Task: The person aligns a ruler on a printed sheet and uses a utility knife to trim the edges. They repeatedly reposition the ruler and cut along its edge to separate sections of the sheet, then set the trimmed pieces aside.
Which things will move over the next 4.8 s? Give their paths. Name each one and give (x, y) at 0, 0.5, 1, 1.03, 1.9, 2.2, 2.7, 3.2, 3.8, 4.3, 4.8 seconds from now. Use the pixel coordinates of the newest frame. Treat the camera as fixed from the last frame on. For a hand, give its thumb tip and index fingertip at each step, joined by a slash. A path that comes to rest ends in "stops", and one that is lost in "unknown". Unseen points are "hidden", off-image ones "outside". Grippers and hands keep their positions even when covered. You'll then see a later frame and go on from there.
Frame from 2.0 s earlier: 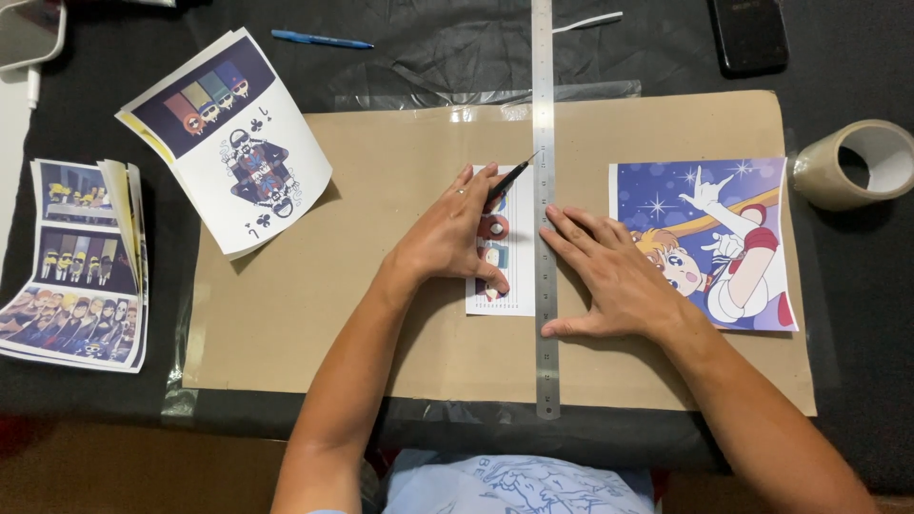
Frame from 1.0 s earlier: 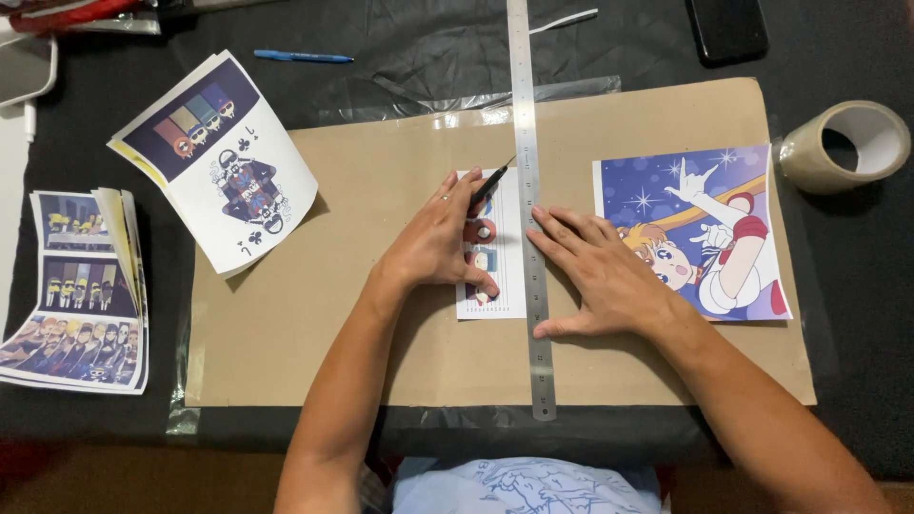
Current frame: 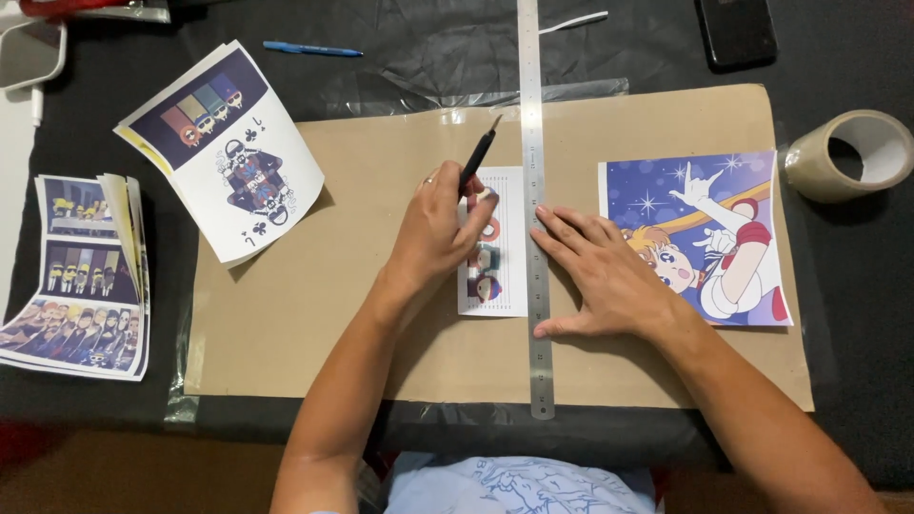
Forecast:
black and red utility knife: (477, 157) (482, 165) (504, 236) (508, 247) (509, 308) (510, 308) (478, 242) (499, 183) (514, 178) stops
South Park print: (493, 243) (493, 243) (491, 239) (491, 239) (487, 240) (485, 241) (478, 220) stops
left hand: (494, 204)/(477, 187) (479, 196)/(481, 212) (510, 273)/(494, 253) (513, 289)/(499, 262) (506, 319)/(504, 304) (507, 320)/(502, 306) (499, 276)/(492, 278) (492, 208)/(489, 206) (512, 224)/(505, 184) stops

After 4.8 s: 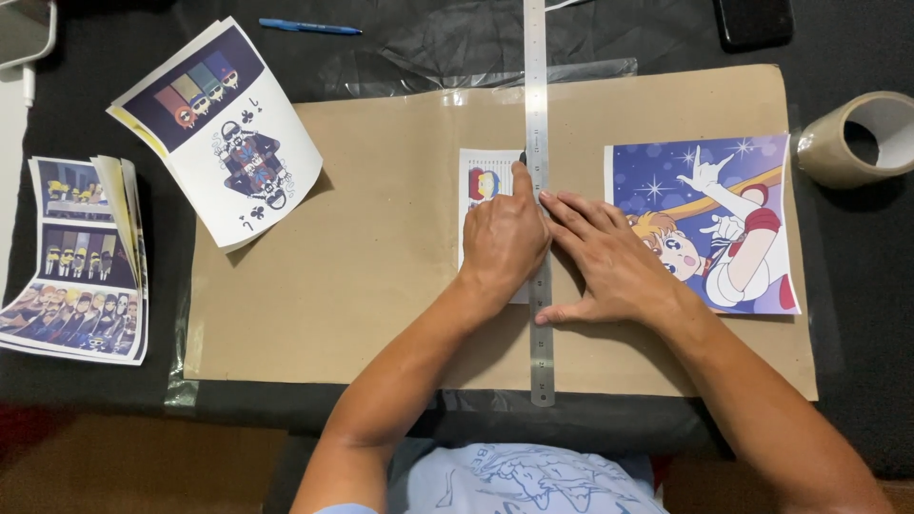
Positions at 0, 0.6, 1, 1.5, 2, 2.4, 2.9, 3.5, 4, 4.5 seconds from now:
steel ruler: (538, 187) (539, 186) (538, 186) (537, 188) (537, 191) (537, 186) (541, 189) (542, 188) (562, 184) (575, 173)
black and red utility knife: (523, 161) (525, 162) (525, 233) (524, 334) (435, 212) (442, 162) (462, 154) (429, 146) (384, 157) (356, 168)
South Park print: (488, 191) (488, 191) (488, 191) (488, 191) (488, 191) (488, 235) (489, 229) (486, 221) (471, 195) (455, 171)
thin trimmed paper strip: hidden hidden hidden hidden hidden hidden hidden (533, 222) (558, 220) (575, 213)
left hand: (523, 206)/(516, 170) (531, 218)/(523, 176) (530, 293)/(520, 245) (515, 404)/(520, 341) (437, 248)/(429, 257) (492, 205)/(452, 202) (496, 229)/(456, 191) (474, 207)/(442, 188) (455, 181)/(416, 180) (423, 166)/(394, 181)
right hand: (533, 326)/(533, 221) (544, 287)/(534, 229) (544, 284)/(532, 222) (541, 284)/(533, 213) (539, 286)/(530, 222) (541, 286)/(533, 223) (552, 288)/(541, 224) (552, 295)/(542, 223) (567, 351)/(569, 221) (595, 314)/(606, 232)

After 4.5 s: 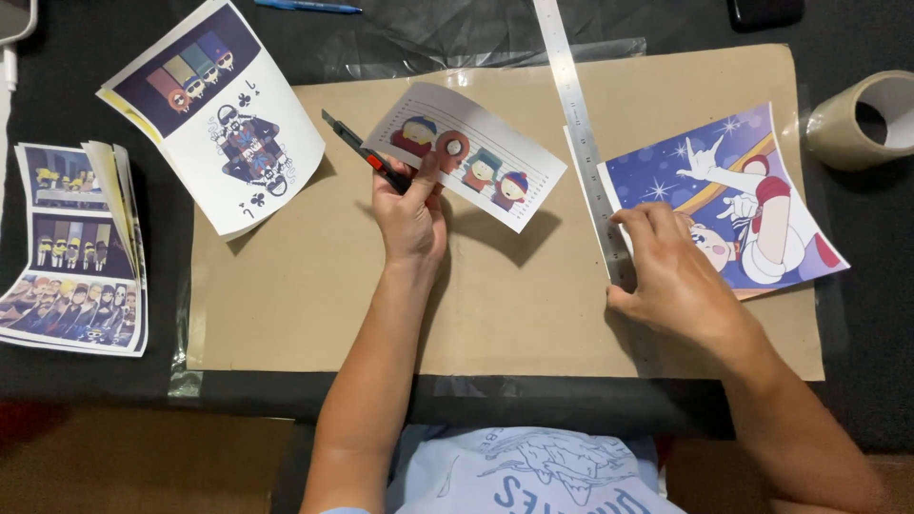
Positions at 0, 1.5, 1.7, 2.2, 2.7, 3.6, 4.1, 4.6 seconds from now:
steel ruler: (587, 157) (598, 157) (601, 152) (640, 152) (589, 160) (587, 177) (590, 175) (582, 191)
black and red utility knife: (366, 153) (394, 164) (501, 158) (627, 285) (556, 384) (561, 333) (568, 239) (518, 200)
South Park print: (468, 154) (467, 173) stops
Sailor Moon print: (721, 204) (749, 200) stops
thin trimmed paper strip: (587, 197) (597, 189) (597, 189) (603, 206) (532, 302) (489, 332) (556, 269) (577, 135)
left hand: (434, 150)/(404, 166) (462, 169)/(419, 154) (537, 201)/(520, 182) (614, 329)/(603, 273) (537, 364)/(526, 355) (519, 328)/(519, 330) (527, 245)/(536, 235) unknown
right hand: (606, 299)/(618, 216) (621, 266)/(649, 229) (624, 264)/(650, 220) (680, 237)/(687, 180) (624, 282)/(623, 232) (607, 288)/(612, 227) (604, 281)/(614, 225) (656, 197)/(676, 172)

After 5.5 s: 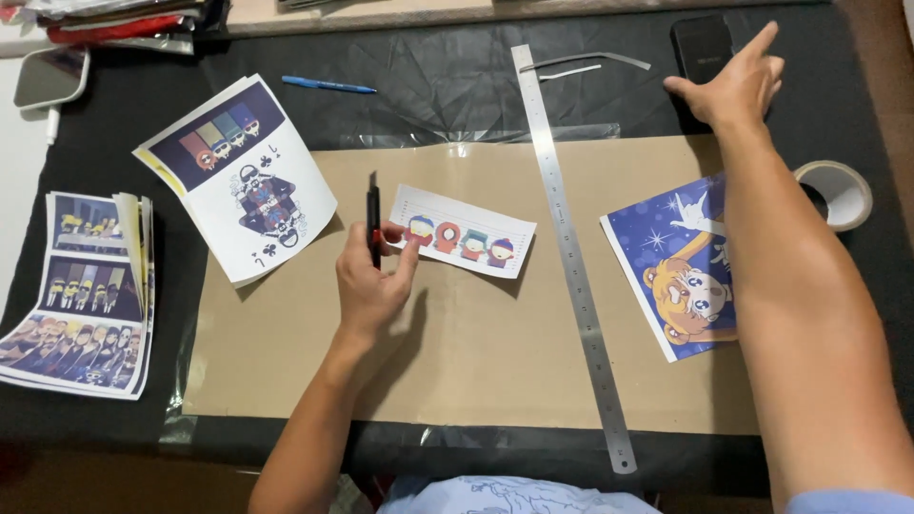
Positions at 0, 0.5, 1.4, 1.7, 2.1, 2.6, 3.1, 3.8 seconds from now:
steel ruler: (568, 247) (568, 247) (571, 245) (569, 244) (551, 252) (543, 251) stops
black and red utility knife: (373, 218) (370, 187) (514, 144) (523, 215) (520, 241) (521, 252) (520, 244) (517, 241)
South Park print: (461, 231) (467, 232) (481, 267) (477, 260) (467, 271) (467, 275) (466, 274) (463, 268)
left hand: (415, 240)/(396, 234) (415, 212)/(386, 214) (506, 232)/(496, 176) (534, 266)/(506, 237) (526, 305)/(513, 252) (525, 305)/(512, 258) (525, 297)/(508, 254) (526, 294)/(508, 240)
right hand: (674, 74)/(770, 23) (537, 285)/(555, 225) (591, 368)/(611, 323) (595, 364)/(604, 330) (570, 378)/(584, 318) (562, 373)/(562, 328) (556, 391)/(545, 287) (557, 376)/(537, 270)

